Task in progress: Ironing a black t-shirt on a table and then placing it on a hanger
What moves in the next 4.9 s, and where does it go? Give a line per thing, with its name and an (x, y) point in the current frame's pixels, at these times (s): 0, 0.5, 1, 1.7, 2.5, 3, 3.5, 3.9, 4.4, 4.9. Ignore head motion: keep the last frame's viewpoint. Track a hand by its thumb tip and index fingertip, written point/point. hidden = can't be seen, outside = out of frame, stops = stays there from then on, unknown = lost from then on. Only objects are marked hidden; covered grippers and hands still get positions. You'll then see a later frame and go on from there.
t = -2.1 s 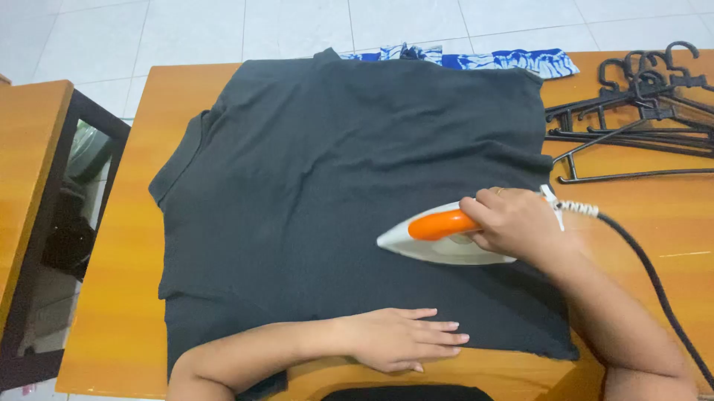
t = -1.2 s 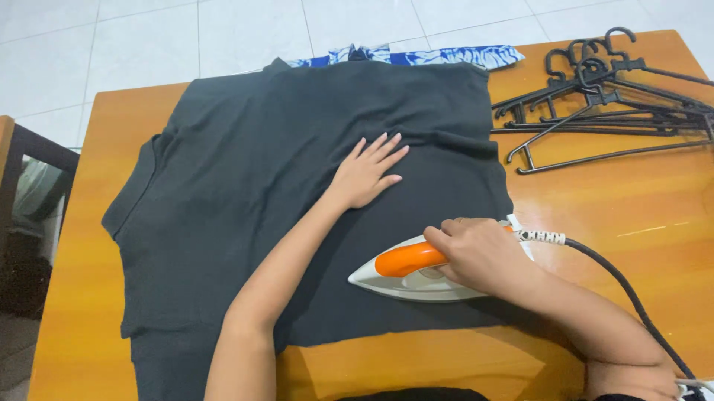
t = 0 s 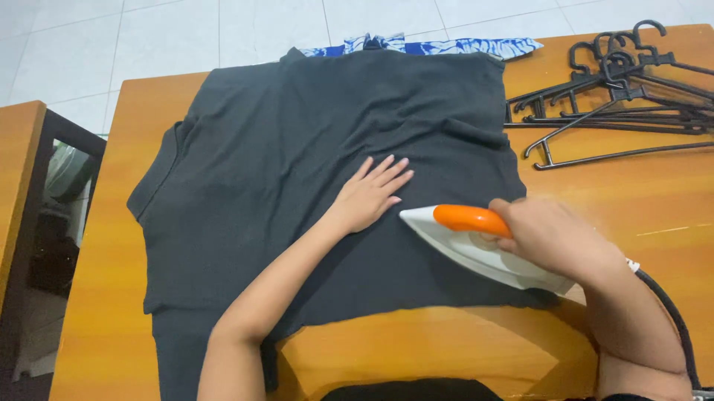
white and orange iron: (489, 243) (480, 262) (489, 239) (484, 208) (461, 198) (435, 242) (458, 190) (424, 226) (373, 204) (384, 217)
left hand: (398, 199)/(412, 173) (436, 375)/(466, 348) (435, 374)/(466, 350) (432, 377)/(466, 345) (425, 377)/(467, 340) (422, 378)/(467, 341) stops
right hand: (501, 244)/(508, 227) (503, 272)/(496, 249) (496, 239)/(507, 219) (498, 196)/(498, 184) (458, 194)/(468, 174) (439, 226)/(422, 217) (466, 176)/(466, 159) (425, 209)/(416, 201) (372, 183)/(372, 183) (393, 191)/(389, 198)

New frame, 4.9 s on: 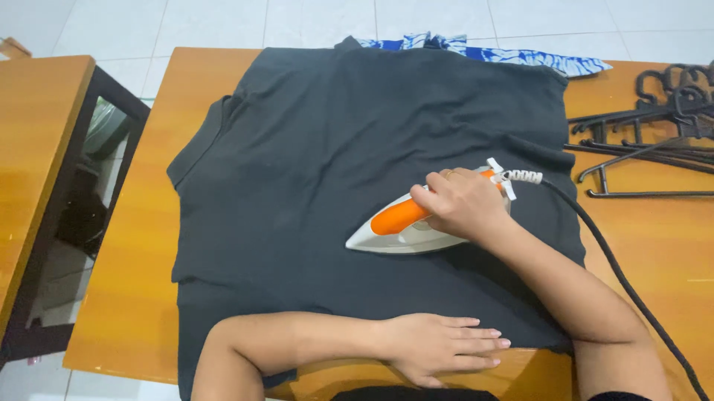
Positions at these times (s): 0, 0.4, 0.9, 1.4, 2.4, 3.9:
white and orange iron: (426, 219) (425, 222) (354, 235) (337, 237) (360, 235) (308, 210)
left hand: (442, 387)/(495, 362) (444, 386)/(492, 366) (436, 364)/(473, 328) (440, 376)/(471, 327) (438, 378)/(471, 329) (408, 348)/(434, 305)
right hand: (439, 194)/(436, 201) (435, 193)/(432, 204) (349, 218)/(349, 217) (346, 209)/(340, 221) (371, 221)/(368, 214) (307, 205)/(299, 185)

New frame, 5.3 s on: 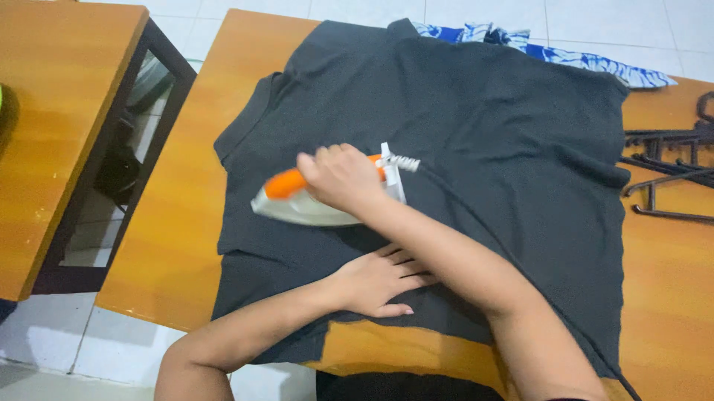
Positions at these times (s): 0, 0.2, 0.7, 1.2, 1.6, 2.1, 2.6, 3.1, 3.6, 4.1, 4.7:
white and orange iron: (326, 192) (320, 185) (324, 195) (330, 195) (418, 256) (539, 294) (565, 299) (571, 286) (606, 254) (549, 248) (548, 202)
black t-shirt: (415, 178) (415, 178) (415, 178) (415, 178) (415, 178) (415, 178) (394, 195) (378, 200) (406, 202) (411, 213) (405, 221)
left hand: (417, 315)/(432, 283) (419, 315)/(430, 285) (413, 318)/(440, 284) (409, 306)/(421, 296) (297, 191)/(298, 175) (278, 174)/(246, 145) (259, 190)/(224, 162) (255, 142)/(238, 123) (460, 320)/(487, 308) (488, 392)/(526, 395) (519, 393)/(578, 361)
right hand: (310, 171)/(315, 168) (307, 164)/(309, 162) (315, 170)/(316, 176) (310, 168)/(316, 174) (409, 244)/(412, 233) (560, 276)/(564, 288) (557, 296)/(598, 284) (569, 284)/(594, 277) (620, 257)/(654, 238) (540, 249)/(571, 237) (542, 187)/(570, 179)

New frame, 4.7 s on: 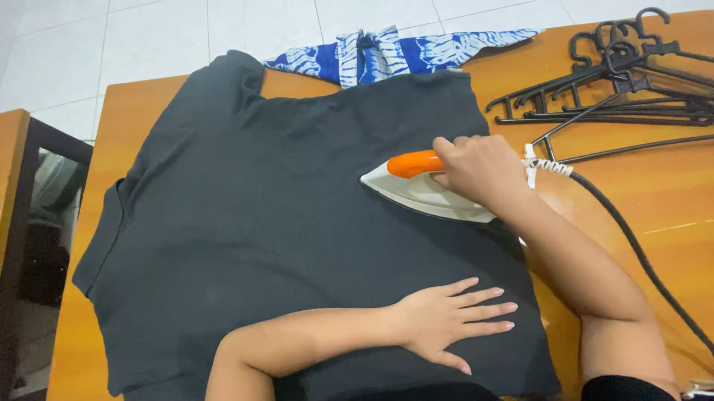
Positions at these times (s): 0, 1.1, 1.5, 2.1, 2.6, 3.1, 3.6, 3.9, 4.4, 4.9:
white and orange iron: (444, 184) (445, 206) (452, 193) (423, 180) (416, 153) (414, 135) (431, 196) (426, 206) (447, 225) (448, 241)
black t-shirt: (307, 239) (307, 239) (307, 239) (307, 239) (307, 239) (307, 239) (303, 262) (294, 266) (297, 258) (301, 272)
left hand: (469, 375)/(510, 326) (469, 362)/(505, 310) (474, 369)/(509, 317) (479, 362)/(508, 314) (471, 365)/(504, 317) (476, 369)/(510, 320) (470, 381)/(502, 345) (450, 334)/(444, 325) (387, 359)/(419, 316) (427, 374)/(446, 342)
right hand: (435, 172)/(455, 158) (452, 193)/(450, 182) (443, 187)/(458, 170) (424, 163)/(435, 160) (416, 140)/(424, 131) (410, 116)/(421, 112) (429, 189)/(443, 175) (422, 195)/(438, 188) (438, 228)/(455, 206) (450, 231)/(459, 223)

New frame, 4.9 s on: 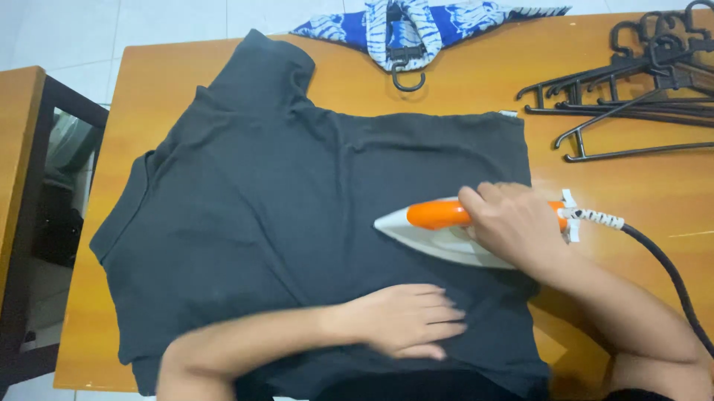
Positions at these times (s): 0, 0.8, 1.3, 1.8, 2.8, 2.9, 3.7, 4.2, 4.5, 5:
white and orange iron: (469, 228) (478, 190) (478, 178) (353, 218) (353, 198) (320, 204) (455, 194) (395, 148) (471, 160) (406, 188)
left hand: (444, 359)/(462, 329) (465, 358)/(512, 338) (374, 243)/(388, 242) (203, 203)/(173, 187) (208, 164)/(208, 145) (219, 151)/(212, 131) (212, 146)/(198, 128) (260, 154)/(247, 130) (261, 153)/(246, 128) (272, 157)/(266, 128)
right hand: (470, 218)/(482, 210) (486, 173)/(498, 172) (472, 165)/(496, 159) (346, 199)/(349, 199) (351, 182)/(355, 175) (313, 185)/(316, 187) (457, 185)/(471, 176) (394, 121)/(397, 123) (477, 134)/(486, 135) (403, 177)/(405, 162)

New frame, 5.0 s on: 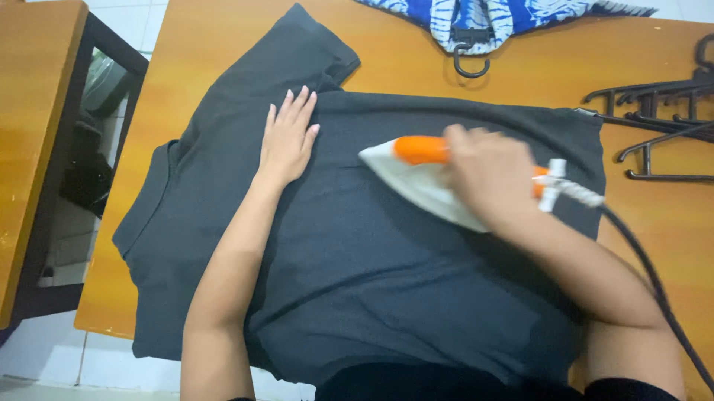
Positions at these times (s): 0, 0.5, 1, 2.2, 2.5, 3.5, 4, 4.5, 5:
white and orange iron: (455, 176) (457, 176) (473, 202) (476, 187) (475, 183) (431, 174) (327, 172) (349, 159) (287, 181)
left hand: (316, 125)/(315, 94) (316, 128)/(318, 97) (318, 126)/(319, 98) (317, 129)/(317, 100) (317, 129)/(317, 100) (232, 132)/(242, 120) (211, 162)/(202, 142) (209, 164)/(190, 141) (189, 169)/(168, 179)
right hand: (452, 165)/(459, 148) (459, 151)/(462, 152) (478, 189)/(476, 178) (472, 172)/(489, 169) (483, 166)/(491, 166) (428, 165)/(437, 147) (322, 150)/(323, 152) (346, 134)/(349, 135) (277, 161)/(277, 153)

